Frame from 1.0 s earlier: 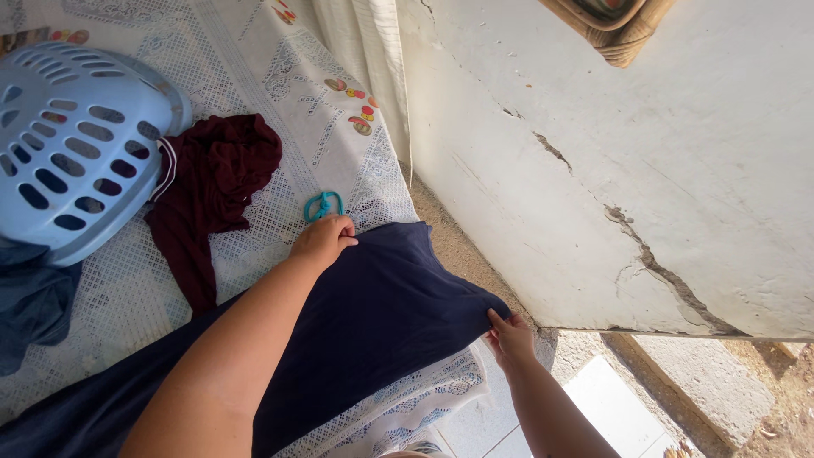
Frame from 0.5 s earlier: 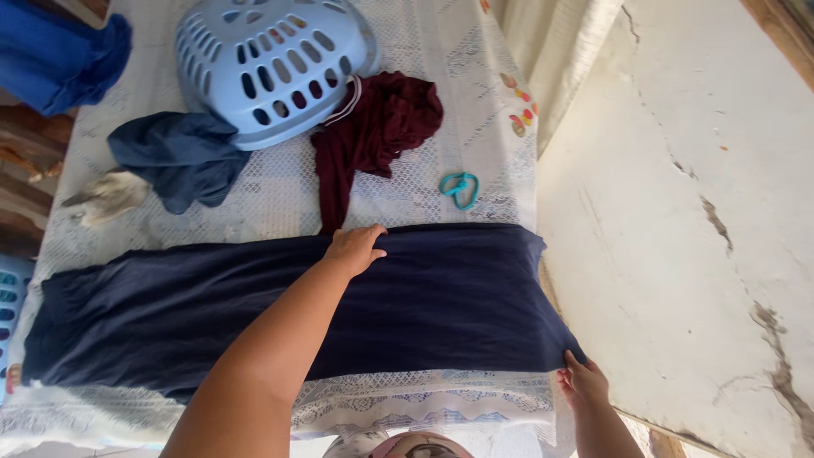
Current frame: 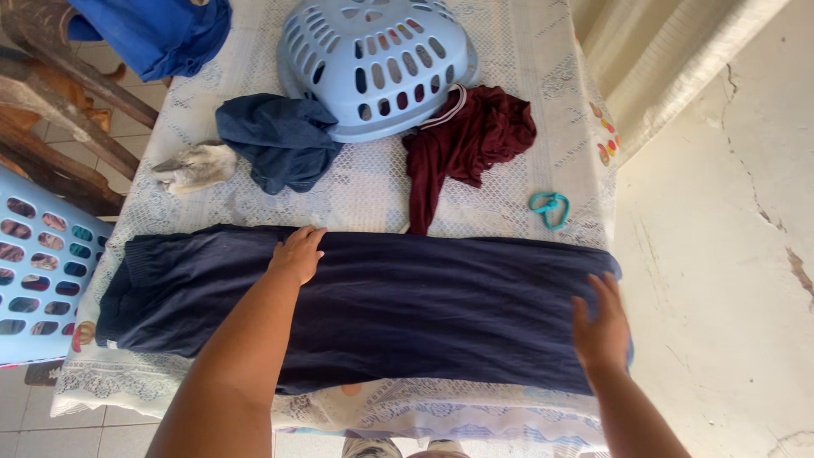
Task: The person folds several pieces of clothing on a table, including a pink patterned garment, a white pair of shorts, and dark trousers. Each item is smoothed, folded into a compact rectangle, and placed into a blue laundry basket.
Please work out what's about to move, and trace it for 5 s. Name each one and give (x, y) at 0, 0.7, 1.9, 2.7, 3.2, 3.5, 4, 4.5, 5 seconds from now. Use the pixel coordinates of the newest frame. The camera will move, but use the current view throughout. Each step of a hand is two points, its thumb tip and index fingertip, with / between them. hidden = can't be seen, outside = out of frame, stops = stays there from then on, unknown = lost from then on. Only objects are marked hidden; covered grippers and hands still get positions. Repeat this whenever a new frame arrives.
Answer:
dark navy trousers: (362, 309) (363, 299) (363, 285) (312, 288) (317, 272) (306, 278) (310, 277) (320, 280) (350, 288)
left hand: (323, 251)/(326, 228) (309, 276)/(309, 252) (222, 226)/(211, 215) (156, 239)/(144, 231) (158, 223)/(150, 220) (169, 233)/(167, 217) (189, 257)/(173, 213) (192, 272)/(181, 227) (282, 372)/(283, 361)
right hand: (576, 305)/(591, 284) (421, 260)/(425, 232) (294, 343)/(303, 294) (193, 350)/(212, 303) (177, 312)/(193, 272) (178, 307)/(172, 269) (227, 263)/(249, 224) (304, 366)/(332, 316) (318, 383)/(328, 352)

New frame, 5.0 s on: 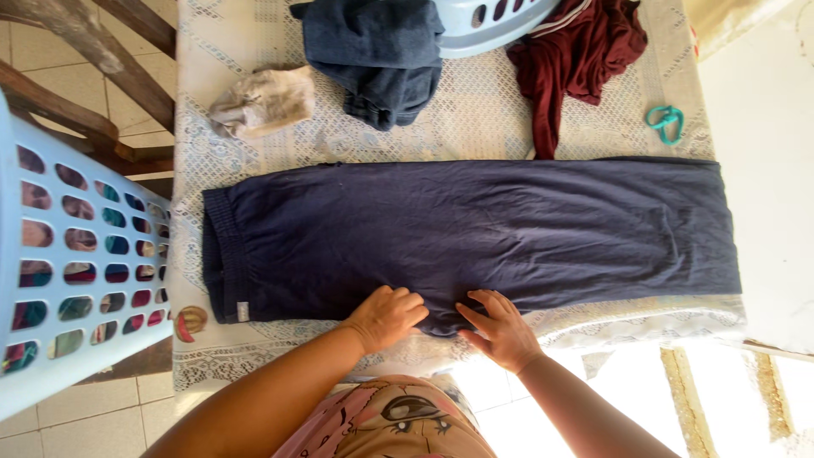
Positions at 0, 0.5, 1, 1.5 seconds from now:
left hand: (415, 331)/(416, 320) (400, 289)/(392, 286) (390, 269)/(384, 265) (378, 321)/(378, 308)
right hand: (459, 336)/(458, 304) (531, 296)/(524, 283) (625, 264)/(621, 249) (610, 299)/(611, 292)

